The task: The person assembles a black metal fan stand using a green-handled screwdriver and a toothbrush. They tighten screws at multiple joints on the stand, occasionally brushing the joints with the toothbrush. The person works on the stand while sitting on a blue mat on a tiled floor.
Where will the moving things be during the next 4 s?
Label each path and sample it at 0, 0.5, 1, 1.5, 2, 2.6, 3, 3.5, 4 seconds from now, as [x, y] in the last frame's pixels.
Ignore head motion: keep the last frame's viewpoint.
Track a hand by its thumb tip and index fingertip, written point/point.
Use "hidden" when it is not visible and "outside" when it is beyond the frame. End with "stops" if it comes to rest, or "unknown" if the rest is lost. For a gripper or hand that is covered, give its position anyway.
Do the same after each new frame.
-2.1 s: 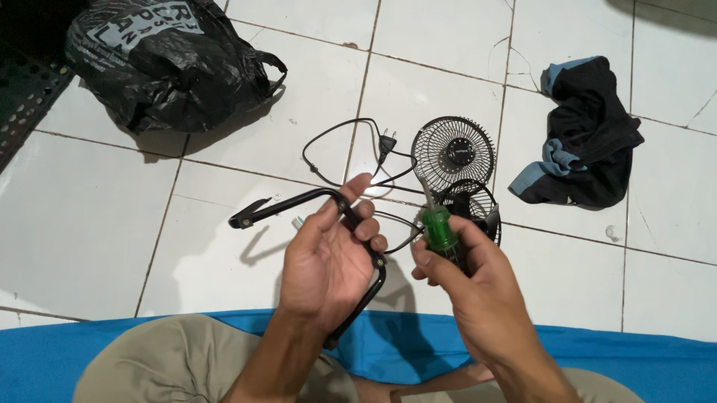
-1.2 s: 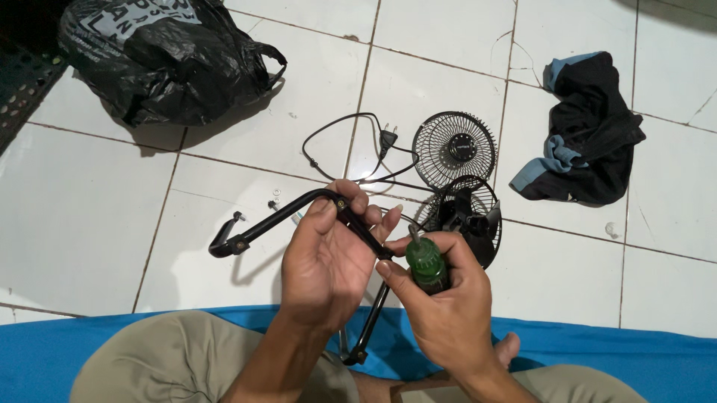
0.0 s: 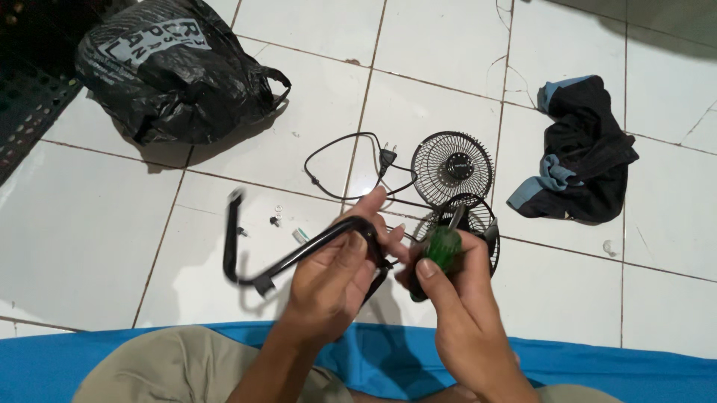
black metal fan stand: [364, 232] [360, 221] [358, 234] [370, 229] [372, 242] [335, 231] [351, 221] [360, 224] [365, 226]
green-handled screwdriver: [441, 250] [428, 267] [433, 271] [457, 260] [479, 234] [402, 262] [402, 261] [414, 272] [413, 272]
small black rubber foot with screw: hidden hidden hidden hidden [383, 243] [349, 213] [359, 220] hidden hidden
left hand: [357, 236]/[380, 195] [344, 222]/[374, 197] [333, 219]/[347, 203] [348, 224]/[336, 220] [371, 252]/[382, 231] [332, 207]/[365, 211] [346, 211]/[373, 215] [348, 230]/[369, 216] [355, 233]/[371, 219]
right hand: [425, 262]/[427, 242] [381, 290]/[392, 271] [383, 296]/[394, 262] [407, 277]/[416, 245] [437, 256]/[460, 218] [405, 294]/[407, 249] [403, 290]/[405, 243] [452, 267]/[406, 272] [408, 304]/[419, 254]

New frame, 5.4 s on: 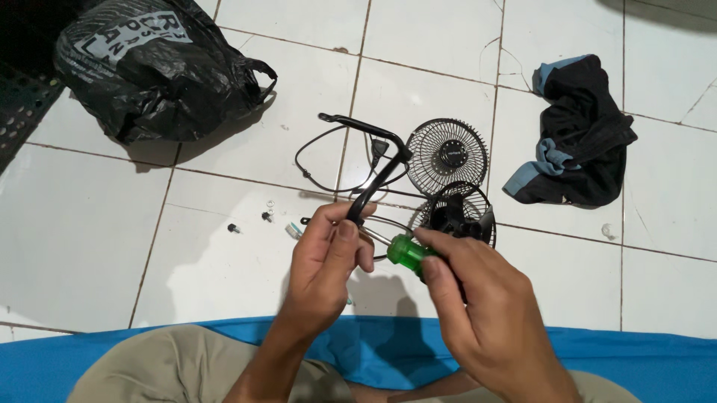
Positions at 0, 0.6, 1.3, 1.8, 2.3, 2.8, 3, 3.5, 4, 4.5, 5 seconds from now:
black metal fan stand: [353, 215] [350, 214] [365, 228] [333, 203] [289, 212] [301, 217] [307, 220] [336, 232] [345, 234] [337, 231] [336, 231]
green-handled screwdriver: [408, 254] [404, 256] [414, 260] [421, 263] [397, 278] [383, 287] [387, 306] stops
small black rubber foot with screw: hidden hidden hidden [341, 209] [321, 201] [338, 210] [345, 213] [384, 241] [388, 246] [391, 249] [388, 240]
left hand: [348, 225]/[371, 213] [343, 222]/[366, 220] [369, 244]/[372, 231] [327, 217]/[345, 211] [304, 204]/[325, 200] [318, 214]/[338, 206] [328, 217]/[344, 207] [377, 248]/[386, 235] [382, 255]/[392, 240] [358, 250]/[388, 217] [375, 235]/[379, 238]
right hand: [427, 263]/[423, 232] [402, 287]/[413, 242] [405, 281]/[412, 237] [408, 281]/[412, 239] [401, 308]/[396, 291] [386, 301]/[385, 266] [395, 273]/[396, 265] [397, 245]/[399, 230] [398, 253]/[392, 226] [407, 251]/[403, 228] [403, 247]/[391, 221]

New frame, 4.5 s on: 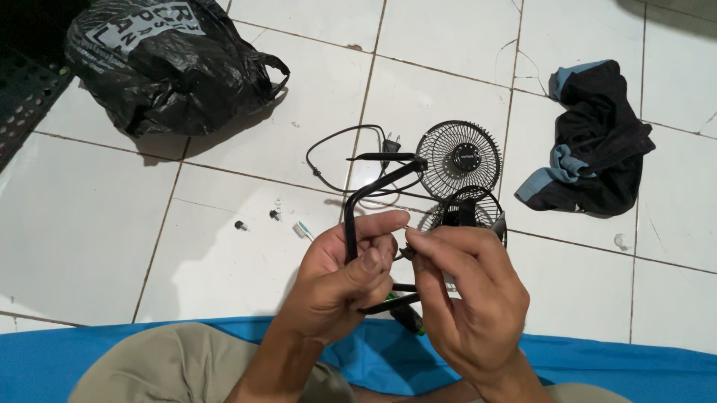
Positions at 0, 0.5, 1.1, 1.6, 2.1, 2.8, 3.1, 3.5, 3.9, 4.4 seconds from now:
black metal fan stand: [351, 233] [348, 232] [342, 231] [309, 214] [306, 205] [303, 203] [300, 201] [304, 202] [300, 212] [299, 212]
teal toothbrush: [305, 233] [305, 233] [305, 233] [351, 232] [379, 232] [394, 216] [384, 219] [391, 217] [404, 212] [395, 216]
small black rubber foot with screw: [406, 253] [401, 244] [383, 241] [334, 207] [333, 224] [331, 217] [329, 215] [339, 214] stops
left hand: [373, 253]/[403, 220] [387, 238]/[391, 240] [371, 238]/[372, 244] [318, 208]/[326, 208] [316, 221]/[324, 224] [314, 216]/[323, 218] [314, 213]/[327, 214] [323, 213]/[334, 213] [333, 214]/[331, 219] [330, 213]/[332, 215]
right hand: [422, 255]/[419, 233] [416, 251]/[407, 225] [404, 245]/[407, 213] [346, 294]/[357, 281] [381, 247]/[375, 237] [404, 228]/[396, 204] [398, 234]/[390, 212] [399, 230]/[390, 209] [409, 224]/[399, 203] [406, 230]/[398, 210]

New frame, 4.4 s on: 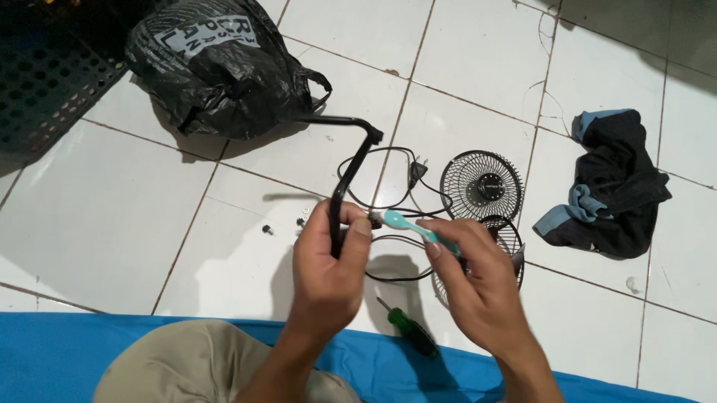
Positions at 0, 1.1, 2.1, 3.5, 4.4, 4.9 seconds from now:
black metal fan stand: [335, 218] [369, 224] [376, 235] [374, 236] [330, 221] [398, 228]
teal toothbrush: [423, 232] [485, 244] [481, 255] [413, 231] [446, 221] [483, 221]
small black rubber foot with screw: [375, 222] [403, 237] [412, 254] hidden hidden [423, 229]
left hand: [364, 222]/[365, 224] [389, 234]/[388, 245] [399, 247]/[400, 252] [364, 226]/[381, 199] [318, 200]/[333, 199] [389, 226]/[407, 224]
right hand: [435, 246]/[427, 226] [424, 253]/[420, 236] [423, 259]/[412, 246] [432, 247]/[435, 226] [421, 232]/[423, 223] [433, 232]/[428, 225]

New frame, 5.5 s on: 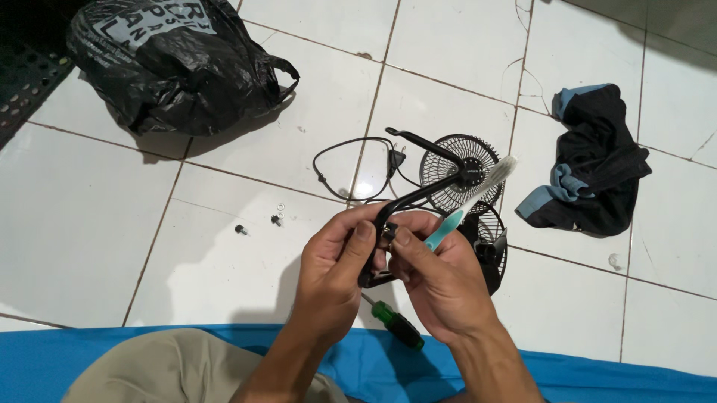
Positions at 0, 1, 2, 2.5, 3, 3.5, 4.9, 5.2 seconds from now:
black metal fan stand: [379, 226] [382, 224] [381, 220] [388, 220] [379, 221] [269, 204] [324, 215] [335, 221]
green-handled screwdriver: [390, 318] [390, 318] [390, 318] [390, 318] [390, 318] [390, 318] [409, 246] [398, 247]
teal toothbrush: [457, 217] [459, 224] [453, 246] [449, 261] [445, 235] [390, 235] [364, 287] [364, 287]
small black rubber foot with screw: [389, 233] [389, 235] [385, 233] [389, 229] [383, 229] [277, 182] [332, 198] [345, 208]
left hand: [366, 226]/[388, 211] [374, 236]/[387, 215] [371, 234]/[383, 218] [377, 239]/[388, 208] [368, 231]/[386, 223] [259, 187]/[267, 172] [317, 200]/[324, 190] [330, 209]/[338, 199]
right hand: [402, 234]/[394, 225] [401, 237]/[396, 231] [394, 242]/[393, 231] [400, 239]/[402, 227] [398, 238]/[410, 237] [400, 251]/[405, 247] [410, 265]/[411, 230] [396, 266]/[396, 227]

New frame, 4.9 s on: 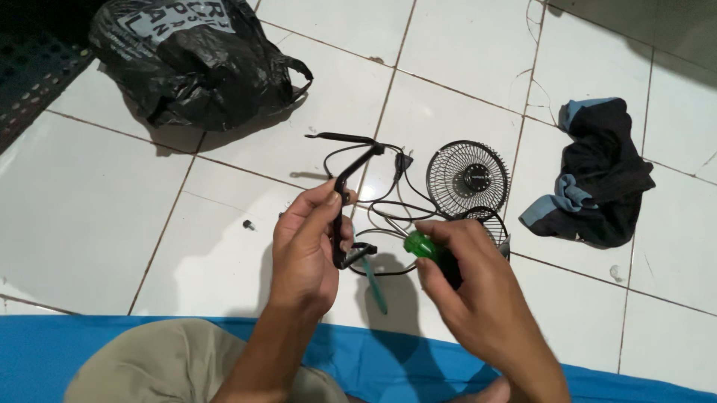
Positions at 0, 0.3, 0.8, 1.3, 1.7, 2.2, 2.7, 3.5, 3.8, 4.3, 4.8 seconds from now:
black metal fan stand: [338, 213] [349, 220] [359, 221] [368, 210] [365, 220] [373, 229] [375, 230] [382, 229] [379, 225] [386, 225] [379, 223]
green-handled screwdriver: [422, 246] [415, 246] [414, 246] [422, 246] [420, 257] [429, 275] [432, 275] [434, 272] [424, 272] [426, 275] [426, 269]
small black rubber foot with screw: [346, 197] [359, 207] [370, 211] [374, 216] [375, 220] [378, 235] [381, 235] [388, 233] [380, 231] hidden hidden
left hand: [332, 198]/[339, 188] [344, 208]/[352, 198] [355, 213]/[365, 199] [364, 217]/[377, 203] [371, 233]/[375, 201] [380, 244]/[379, 209] [381, 251]/[381, 210] [387, 249]/[389, 214] [367, 225]/[388, 212] [380, 230]/[398, 247] [374, 226]/[383, 246]
right hand: [422, 265]/[423, 231] [409, 265]/[411, 227] [410, 267]/[416, 232] [420, 268]/[430, 239] [412, 281]/[424, 249] [419, 290]/[443, 266] [436, 300]/[428, 290] [423, 287]/[441, 268] [444, 273]/[432, 263] [432, 286]/[428, 261] [421, 292]/[422, 253]

